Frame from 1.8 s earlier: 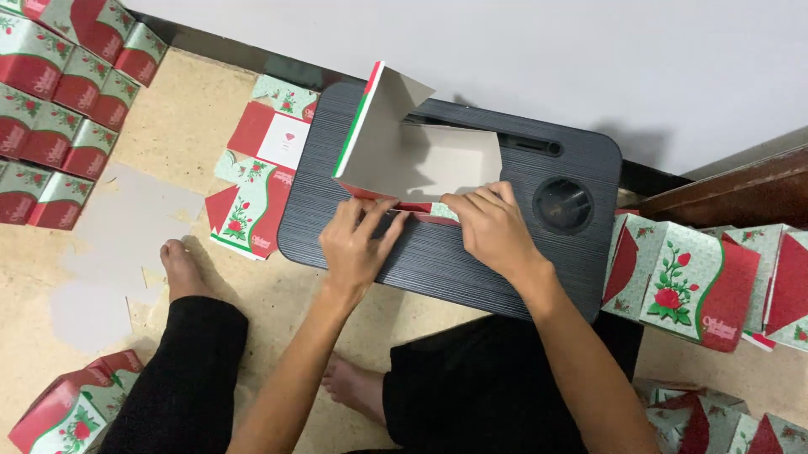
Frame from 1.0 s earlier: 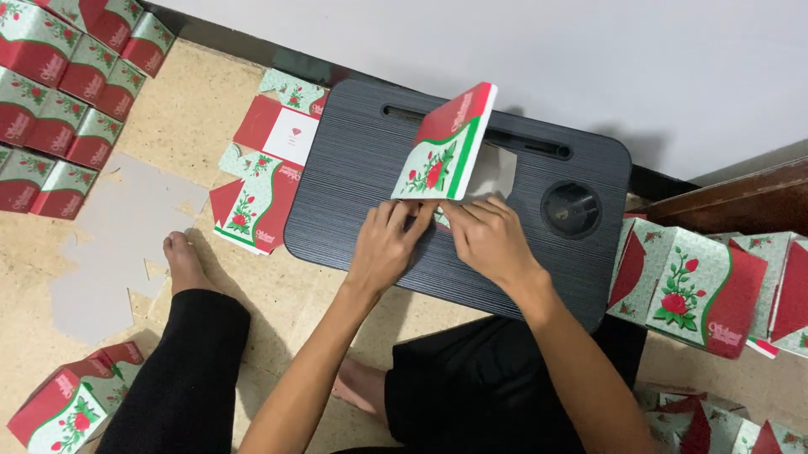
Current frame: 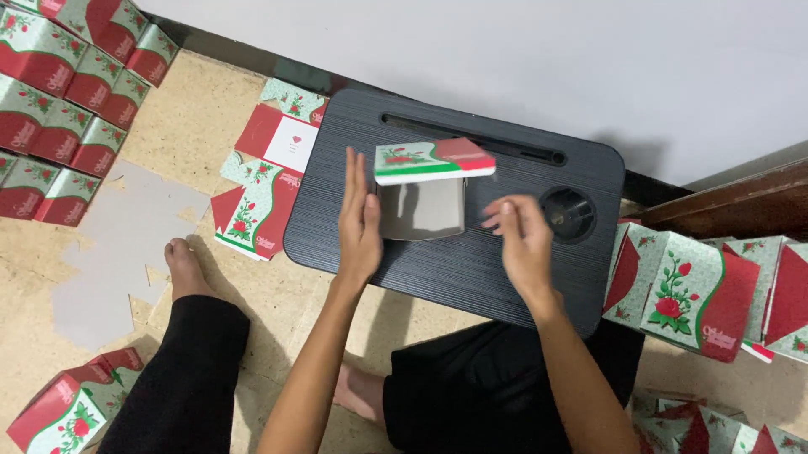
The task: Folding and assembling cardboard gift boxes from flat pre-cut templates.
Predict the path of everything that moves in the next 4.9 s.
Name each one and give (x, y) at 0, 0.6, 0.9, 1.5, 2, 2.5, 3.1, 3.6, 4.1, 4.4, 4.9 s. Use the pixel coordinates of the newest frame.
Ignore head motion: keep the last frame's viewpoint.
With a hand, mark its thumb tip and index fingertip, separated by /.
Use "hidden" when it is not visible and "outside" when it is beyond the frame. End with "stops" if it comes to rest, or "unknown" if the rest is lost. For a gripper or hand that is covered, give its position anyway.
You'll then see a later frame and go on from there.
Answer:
red and green rose-print gift box: (427, 187) (422, 187) (416, 190) (419, 183) (419, 186) (184, 95) outside (29, 447) outside outside outside
left hand: (371, 193)/(363, 154) (364, 198)/(381, 182) (378, 214)/(363, 170) (409, 231)/(416, 216) (410, 235)/(417, 218) (189, 168)/(179, 154) (206, 264)/(187, 240) (234, 227)/(214, 221) (269, 259)/(257, 229) (271, 255)/(267, 228) (265, 260)/(273, 241)
right hand: (507, 205)/(495, 204) (463, 200)/(455, 156) (462, 235)/(459, 174) (467, 225)/(458, 196) (468, 215)/(454, 196) (481, 218)/(472, 209) (473, 217)/(459, 214) (477, 216)/(462, 213) stops

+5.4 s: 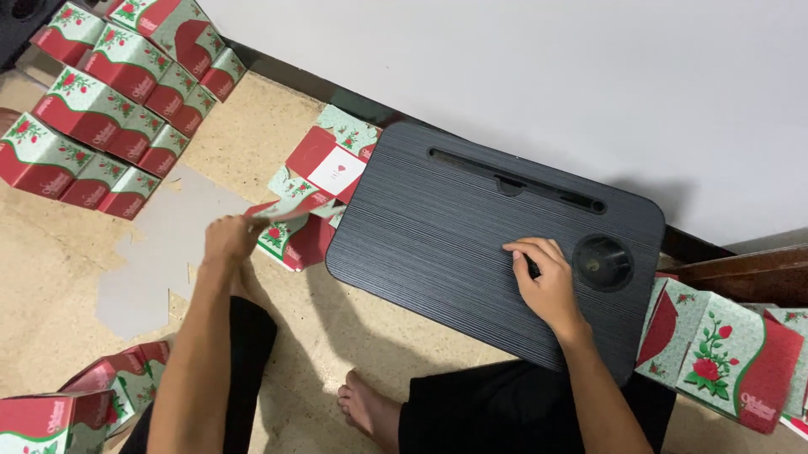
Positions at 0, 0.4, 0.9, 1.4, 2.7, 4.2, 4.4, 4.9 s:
flat pre-cut cardboard box template: (316, 187) (298, 186) (265, 127) (428, 235) (481, 281) (480, 298) stops
left hand: (266, 229)/(267, 226) (249, 189)/(230, 182) (183, 123)/(174, 126) (196, 83)/(199, 83) (522, 287)/(509, 243) (485, 203)/(482, 208) (482, 205)/(482, 205) (477, 225)/(495, 207)
right hand: (518, 250)/(503, 248) (521, 246)/(505, 245) (519, 255)/(510, 246) (592, 304)/(556, 233) (525, 183)/(542, 159) (532, 219)/(525, 218) (539, 226)/(523, 221) (524, 221)/(509, 208)

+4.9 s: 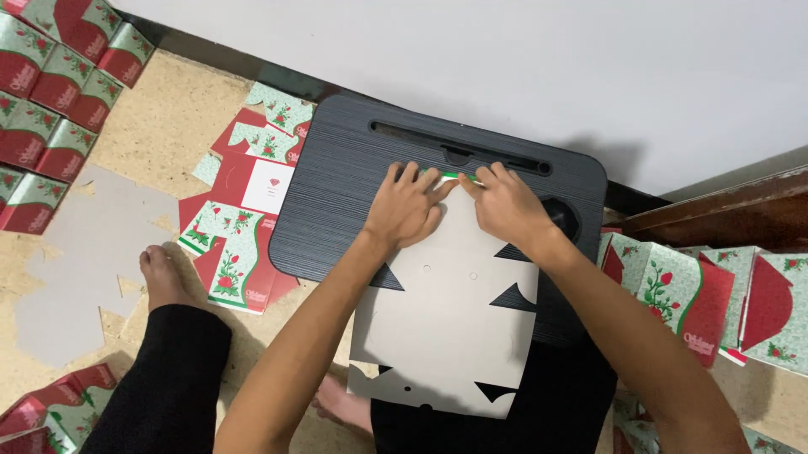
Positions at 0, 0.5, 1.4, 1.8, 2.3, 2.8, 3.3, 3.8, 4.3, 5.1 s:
flat pre-cut cardboard box template: (447, 290) (449, 289) (446, 293) (454, 292) (447, 295) (448, 291) (457, 291) (457, 293) (440, 273) (394, 211)
left hand: (434, 205)/(450, 184) (438, 207)/(457, 174) (476, 184)/(481, 170) (484, 234)/(495, 210) (483, 200)/(500, 194) (489, 211)/(500, 192) (491, 215)/(502, 189) (495, 187)/(499, 167) (420, 199)/(373, 185) (455, 173)/(469, 162)
right hand: (479, 195)/(464, 183) (496, 195)/(477, 181) (489, 231)/(533, 220) (508, 221)/(535, 195) (472, 246)/(478, 211) (474, 269)/(483, 233) (486, 268)/(491, 227) (499, 246)/(519, 216) (501, 240)/(537, 203) (491, 183)/(515, 137)

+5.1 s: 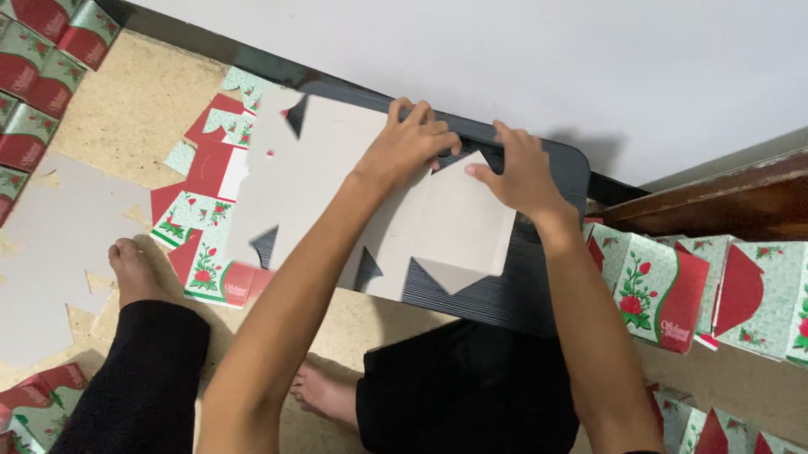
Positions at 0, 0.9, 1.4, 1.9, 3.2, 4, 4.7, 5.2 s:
flat pre-cut cardboard box template: (376, 199) (370, 198) (367, 197) (362, 201) (390, 202) (389, 197) (385, 200) (398, 206)
left hand: (436, 160)/(450, 149) (447, 219)/(449, 196) (449, 218)/(448, 187) (450, 220)/(451, 188) (429, 219)/(422, 179) (426, 218)/(414, 166) (413, 203)/(414, 165) (427, 319)/(435, 241)
right hand: (471, 170)/(494, 125) (473, 185)/(471, 172) (473, 214)/(463, 207) (482, 220)/(467, 194) (424, 154)/(432, 130) (425, 217)/(417, 176) (430, 225)/(421, 205) (475, 234)/(451, 237)

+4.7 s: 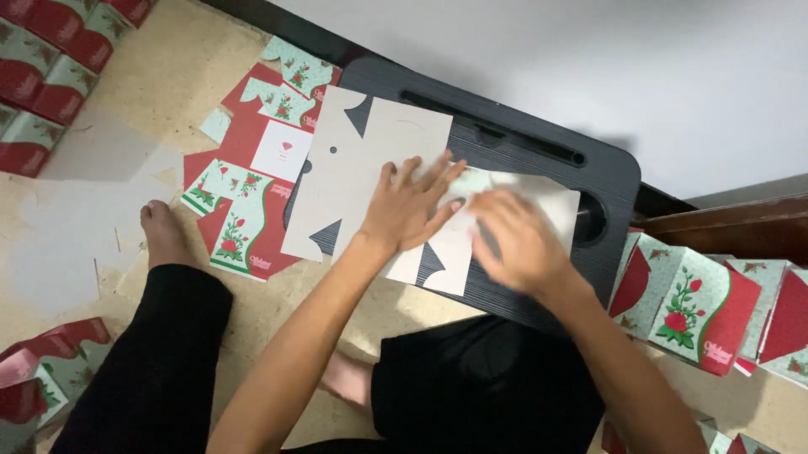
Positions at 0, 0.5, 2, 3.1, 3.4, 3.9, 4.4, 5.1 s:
flat pre-cut cardboard box template: (427, 199) (441, 208) (449, 192) (476, 200) (488, 202) (493, 197) (492, 197) (487, 194)
left hand: (456, 204)/(459, 164) (462, 328)/(475, 247) (466, 232)/(462, 198) (430, 312)/(451, 238) (426, 262)/(441, 247) (439, 266)/(445, 202) (430, 221)/(428, 164) (424, 238)/(435, 228)
right hand: (473, 231)/(466, 208) (521, 245)/(495, 245) (483, 238)/(503, 196) (495, 237)/(477, 225) (505, 264)/(489, 248) (479, 245)/(484, 254) (476, 232)/(475, 181) (441, 267)/(438, 233)

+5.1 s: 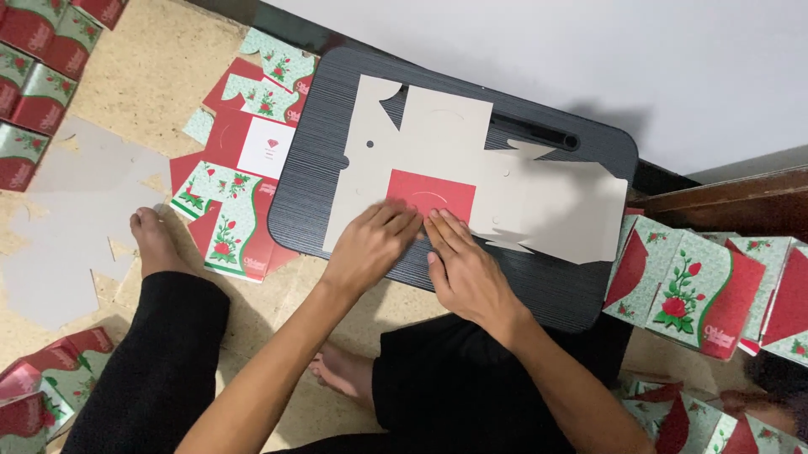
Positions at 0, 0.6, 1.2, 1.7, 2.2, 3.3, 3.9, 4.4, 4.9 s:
flat pre-cut cardboard box template: (473, 179) (473, 178) (479, 186) (476, 181) (469, 183) (472, 190) (474, 191) (467, 195) (472, 188)
left hand: (411, 227)/(423, 216) (429, 285)/(428, 214) (427, 256)/(424, 227) (398, 225)/(415, 215) (417, 249)/(413, 225) (416, 172)/(433, 138) (419, 171)/(427, 144) (389, 167)/(391, 140) (398, 184)/(390, 148)
right hand: (430, 255)/(427, 221) (440, 253)/(442, 227) (440, 257)/(436, 227) (453, 137)/(492, 106) (469, 147)/(472, 99) (450, 201)/(443, 165) (480, 194)/(459, 167) (450, 126)/(431, 89) (373, 107)/(387, 71)

